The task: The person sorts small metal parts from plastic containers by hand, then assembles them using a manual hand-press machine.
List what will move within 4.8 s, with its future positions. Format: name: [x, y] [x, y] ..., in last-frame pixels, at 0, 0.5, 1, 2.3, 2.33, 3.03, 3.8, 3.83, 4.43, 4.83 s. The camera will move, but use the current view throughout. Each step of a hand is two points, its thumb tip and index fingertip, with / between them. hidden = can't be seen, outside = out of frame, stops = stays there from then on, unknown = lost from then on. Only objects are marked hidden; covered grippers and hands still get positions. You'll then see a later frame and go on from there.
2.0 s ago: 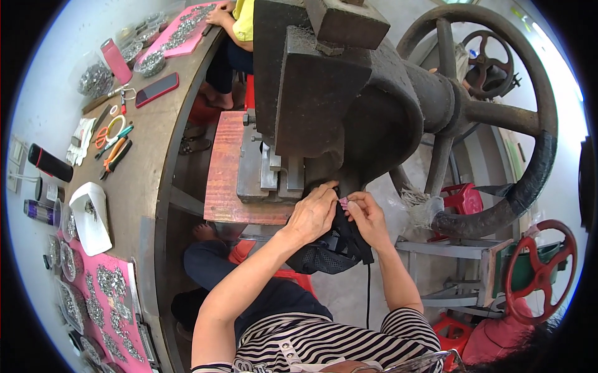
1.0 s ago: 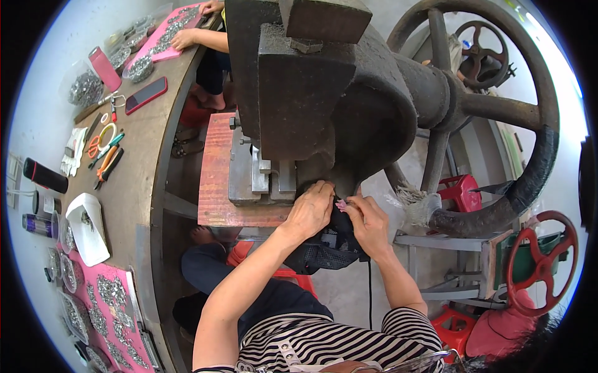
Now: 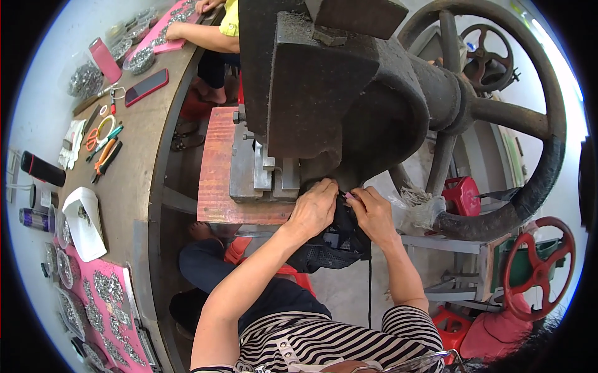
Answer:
small pink clip: [349, 196] [352, 193] hidden [355, 208] [356, 208] [358, 210] [360, 211] [360, 210] stops
left hand: [333, 196]/[336, 188] [333, 198]/[336, 187] [333, 199]/[336, 188] [329, 202]/[334, 185] [326, 200]/[331, 183] [337, 208]/[342, 194] [330, 212]/[332, 202] [329, 212]/[332, 203] [331, 211]/[338, 199] [331, 209]/[337, 200]
right hand: [351, 198]/[353, 189] [356, 198]/[358, 190] [357, 203]/[358, 201] [343, 204]/[347, 200] [343, 204]/[347, 201] [346, 205]/[348, 201] [347, 205]/[349, 201] [347, 205]/[349, 202] [346, 208]/[347, 205] [357, 207]/[358, 197]

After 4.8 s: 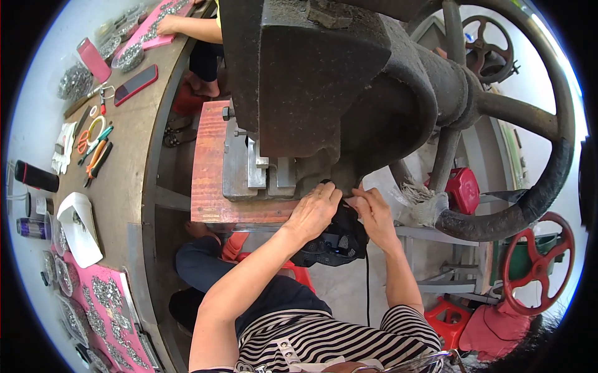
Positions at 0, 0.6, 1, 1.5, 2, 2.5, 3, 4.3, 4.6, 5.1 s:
small pink clip: [354, 205] [349, 202] [348, 206] [350, 208] [352, 212] [353, 211] [350, 205] [345, 202] [342, 209] [336, 211]
right hand: [356, 202]/[356, 192] [354, 202]/[351, 191] [353, 206]/[351, 193] [355, 205]/[350, 198] [358, 209]/[353, 200] [359, 214]/[363, 205] [353, 210]/[357, 203] [346, 208]/[353, 200] [343, 218]/[349, 199] [341, 221]/[343, 202]

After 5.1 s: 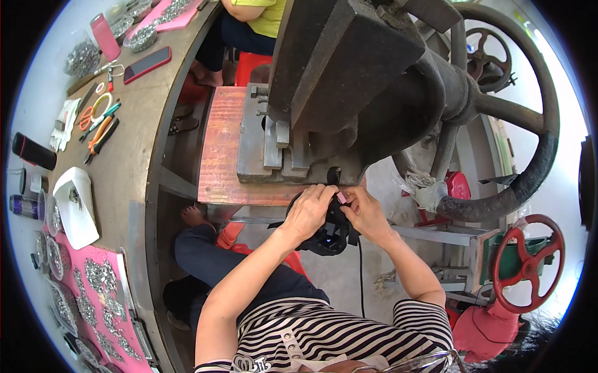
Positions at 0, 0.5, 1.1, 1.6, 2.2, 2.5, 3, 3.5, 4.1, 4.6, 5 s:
black mesh strap harness with cable: [329, 229] [323, 229] [324, 229] [325, 232] [321, 234] [313, 242] [302, 244] [301, 249] [300, 255] [300, 255] hidden
left hand: [327, 199]/[334, 189] [271, 227]/[272, 221] [309, 247]/[293, 225] [311, 244]/[301, 222] [311, 248]/[301, 227] [293, 252]/[284, 238] [272, 254]/[269, 246] [239, 279]/[234, 273] [239, 275]/[239, 271] [249, 269]/[247, 264] [205, 324]/[198, 324]
right hand: [343, 209]/[346, 191] [363, 225]/[370, 220] [352, 241]/[353, 245] [368, 264]/[369, 267] [379, 264]/[388, 262] [387, 355]/[386, 346] outside outside [289, 212]/[288, 207] [353, 149]/[354, 146] [168, 288]/[154, 283]

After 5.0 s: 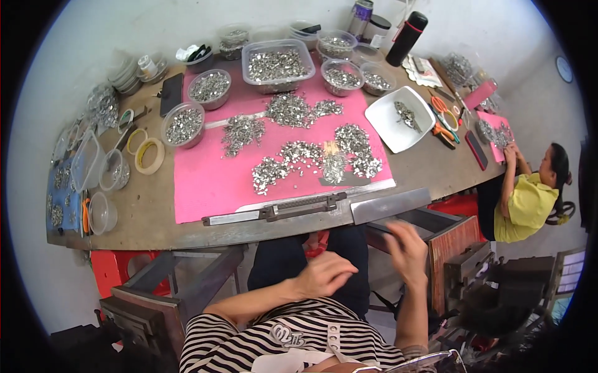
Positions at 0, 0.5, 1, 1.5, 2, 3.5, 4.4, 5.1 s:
left hand: [347, 273]/[353, 268] [284, 221]/[277, 202] [309, 205]/[312, 194] [282, 209]/[285, 204] [286, 210]/[289, 203] [337, 143]/[337, 139] [307, 176]/[306, 174] [310, 182]/[312, 179]
right hand: [388, 239]/[393, 226] [330, 211]/[337, 196] [352, 160]/[351, 156] [353, 161]/[357, 159] [331, 200]/[333, 197] [353, 147]/[354, 143] [358, 184]/[359, 180] [355, 186]/[352, 182]

